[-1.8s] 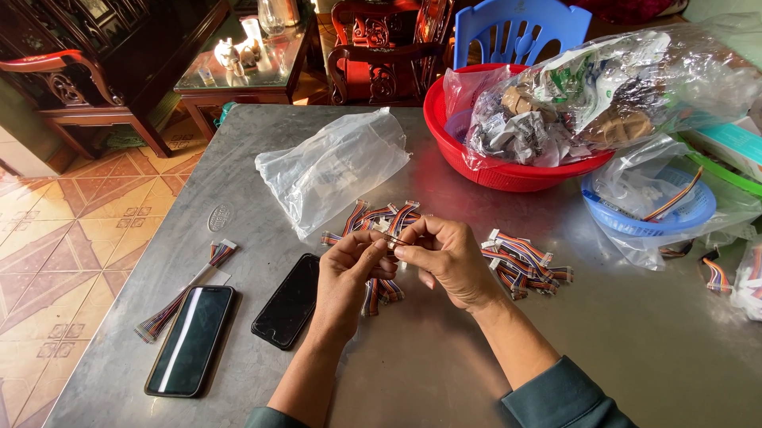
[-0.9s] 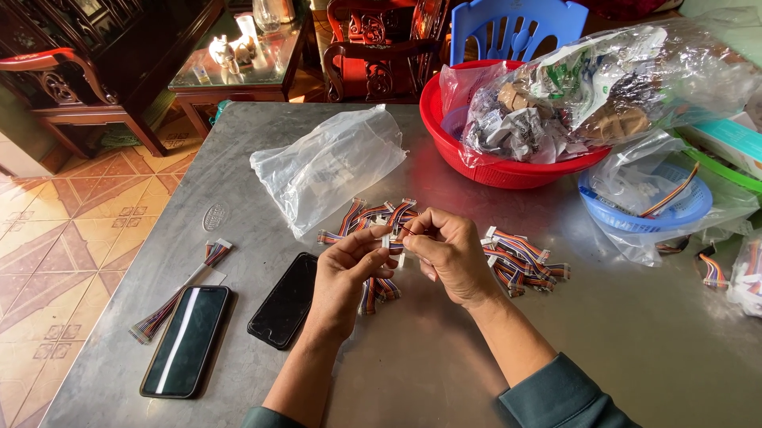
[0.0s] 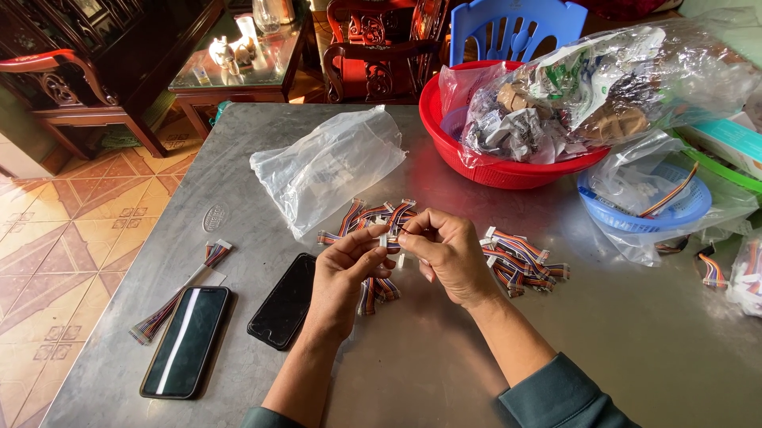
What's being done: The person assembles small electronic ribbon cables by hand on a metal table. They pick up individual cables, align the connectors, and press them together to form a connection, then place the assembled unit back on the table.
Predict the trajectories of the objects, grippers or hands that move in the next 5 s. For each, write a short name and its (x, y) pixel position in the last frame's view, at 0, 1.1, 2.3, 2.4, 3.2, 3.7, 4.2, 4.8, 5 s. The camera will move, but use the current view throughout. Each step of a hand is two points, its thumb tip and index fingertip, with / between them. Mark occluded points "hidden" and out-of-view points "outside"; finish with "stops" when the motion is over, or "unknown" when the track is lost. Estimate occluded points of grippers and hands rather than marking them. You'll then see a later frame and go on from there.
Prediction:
left hand: (385, 249)/(386, 228) (385, 249)/(386, 228) (378, 241)/(382, 242) (377, 241)/(382, 243) (385, 251)/(388, 231) stops

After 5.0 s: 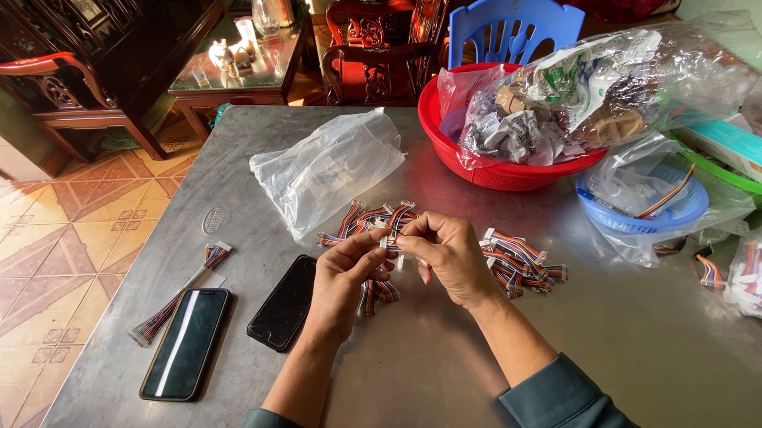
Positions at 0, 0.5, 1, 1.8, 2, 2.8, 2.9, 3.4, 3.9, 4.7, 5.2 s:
multicolored ribbon cable with white connectors: (393, 244) (393, 244) (393, 245) (394, 246) (394, 246) (394, 247) (394, 247) (392, 246) (392, 248) (391, 248) (504, 247)
left hand: (384, 250)/(387, 231) (384, 249)/(387, 233) (384, 244)/(387, 238) (382, 251)/(383, 236) (382, 251)/(385, 235) (382, 253)/(385, 236) (382, 253)/(385, 237) (382, 253)/(384, 236) (379, 250)/(385, 237) (380, 250)/(384, 235) (365, 250)/(375, 234)
right hand: (399, 244)/(403, 244) (397, 245)/(402, 244) (392, 248)/(396, 245) (401, 242)/(407, 246) (403, 243)/(410, 247) (402, 243)/(409, 247) (399, 242)/(405, 246) (397, 246)/(402, 247) (394, 247)/(398, 249) (394, 249)/(393, 253) (508, 256)/(514, 254)

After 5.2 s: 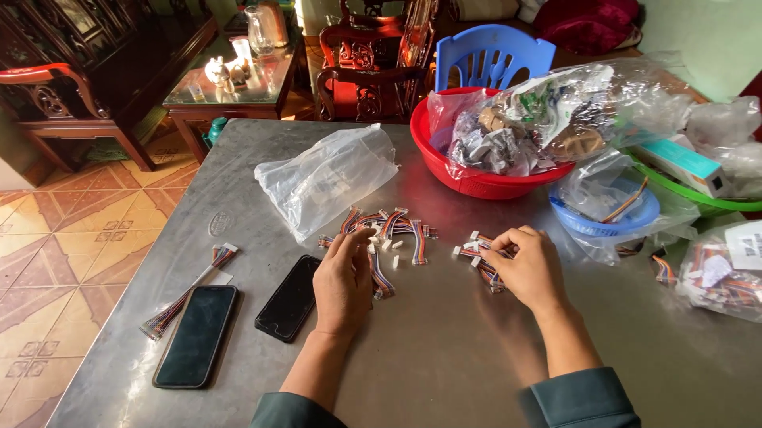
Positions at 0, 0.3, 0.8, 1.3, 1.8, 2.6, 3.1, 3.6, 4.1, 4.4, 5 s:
multicolored ribbon cable: (419, 243) (419, 243) (423, 242) (409, 235) (393, 250) (395, 251) (399, 256) (388, 243) (389, 243) (394, 250) (399, 241)
left hand: (363, 248)/(372, 232) (360, 254)/(378, 239) (361, 260)/(379, 244) (389, 285)/(389, 268) (390, 272)/(389, 266) (383, 278)/(390, 275) (380, 288)/(384, 285) (378, 270)/(382, 266) (387, 268)/(391, 266) (392, 273)/(396, 272) (394, 268)/(399, 269)
right hand: (489, 253)/(495, 252) (419, 255)/(429, 248) (417, 255)/(424, 242) (417, 248)/(415, 248) (386, 258)/(390, 253) (406, 229)/(397, 225) (410, 239)/(408, 231) (413, 242)/(414, 235) (381, 261)/(381, 260) (381, 264)/(386, 265) (390, 257)/(392, 258)

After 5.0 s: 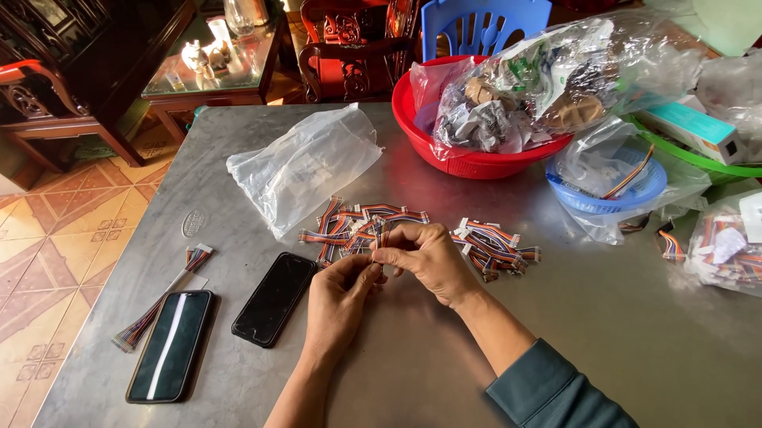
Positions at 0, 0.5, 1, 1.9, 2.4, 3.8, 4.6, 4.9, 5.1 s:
multicolored ribbon cable: (379, 239) (377, 238) (382, 238) (369, 235) (367, 235) (383, 241) (403, 227) (396, 234) (397, 236)
left hand: (378, 265)/(385, 265) (376, 261)/(382, 263) (381, 267)/(384, 267) (370, 258)/(375, 261) (373, 257)/(372, 264) (376, 260)/(384, 269) (389, 284)/(383, 273) stops
right hand: (372, 255)/(375, 255) (369, 256)/(377, 262) (374, 246)/(383, 251) (388, 226)/(381, 238) (370, 254)/(373, 255) (374, 245)/(375, 246) (395, 219)/(398, 223) (386, 232)/(390, 236) (387, 234)/(390, 237)

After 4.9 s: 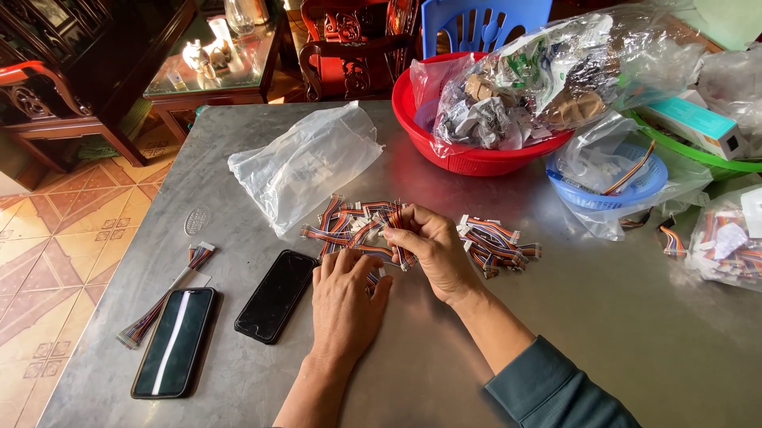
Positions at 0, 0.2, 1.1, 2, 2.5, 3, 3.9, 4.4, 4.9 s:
small black smartphone: (277, 297) (277, 297) (277, 297) (277, 297) (277, 297) (277, 297) (277, 297) (277, 297) (245, 289)
small white connector housing: hidden hidden hidden (365, 245) (355, 243) (355, 242) (327, 240) (340, 240) (352, 240)
left hand: (389, 280)/(382, 267) (384, 280)/(378, 272) (374, 257)/(379, 254) (363, 250)/(363, 239) (359, 245)/(364, 231) (360, 245)/(359, 239) (331, 241)/(329, 235) (334, 253)/(339, 245) (291, 246)/(291, 239)

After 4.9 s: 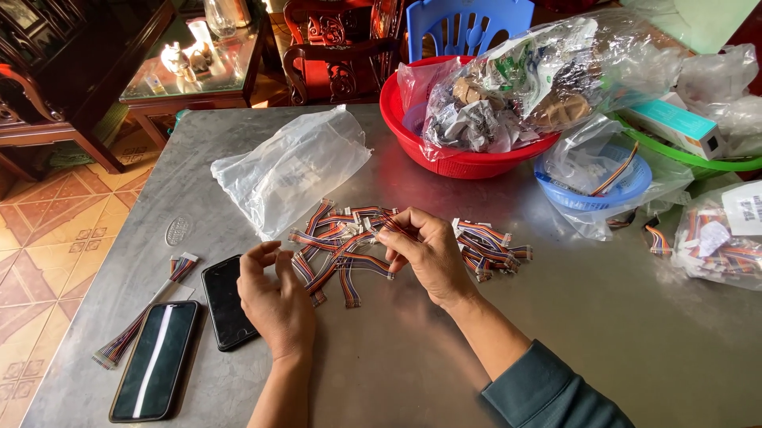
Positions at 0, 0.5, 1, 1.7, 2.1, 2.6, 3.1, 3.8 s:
multicolored ribbon cable: (394, 227) (387, 236) (388, 242) (386, 243) (381, 247) (375, 246) (377, 243) (377, 239)
small white connector housing: (344, 248) (357, 248) (360, 248) (361, 249) (359, 252) (362, 250) stops
left hand: (280, 256)/(280, 248) (357, 255)/(357, 231) (361, 257)/(357, 230) (362, 257)/(360, 230) (361, 258)/(358, 233) (358, 251)/(361, 244) (358, 251)/(363, 252) (363, 254)/(361, 240)
right hand: (381, 233)/(386, 240) (378, 246)/(374, 247) (378, 254)/(378, 250) (367, 253)/(368, 251) (362, 262)/(364, 252) (365, 255)/(367, 252) (365, 251)/(369, 248) (369, 250)/(375, 251)

